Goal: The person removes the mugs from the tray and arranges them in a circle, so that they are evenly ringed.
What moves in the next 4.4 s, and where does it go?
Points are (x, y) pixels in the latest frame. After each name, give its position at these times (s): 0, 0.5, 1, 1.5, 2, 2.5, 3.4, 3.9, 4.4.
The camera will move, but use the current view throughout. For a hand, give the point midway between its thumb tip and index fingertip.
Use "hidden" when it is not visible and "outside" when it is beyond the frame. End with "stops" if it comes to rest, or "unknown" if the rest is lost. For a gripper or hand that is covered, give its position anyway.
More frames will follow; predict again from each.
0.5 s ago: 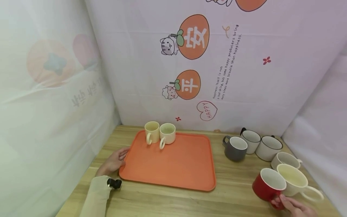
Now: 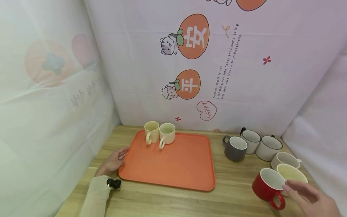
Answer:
wide cream mug with greenish interior: (167, 134) (167, 134) (167, 134) (167, 134) (167, 134) (170, 143) (206, 156) (233, 167) (244, 174)

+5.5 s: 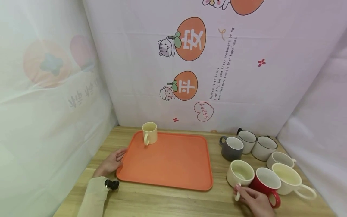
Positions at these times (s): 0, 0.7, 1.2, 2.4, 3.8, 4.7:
small pale yellow mug: (150, 133) (150, 133) (150, 133) (145, 145) (217, 149) (226, 157)
right hand: (238, 188) (215, 165) (165, 145) (144, 151) (210, 152) (218, 158)

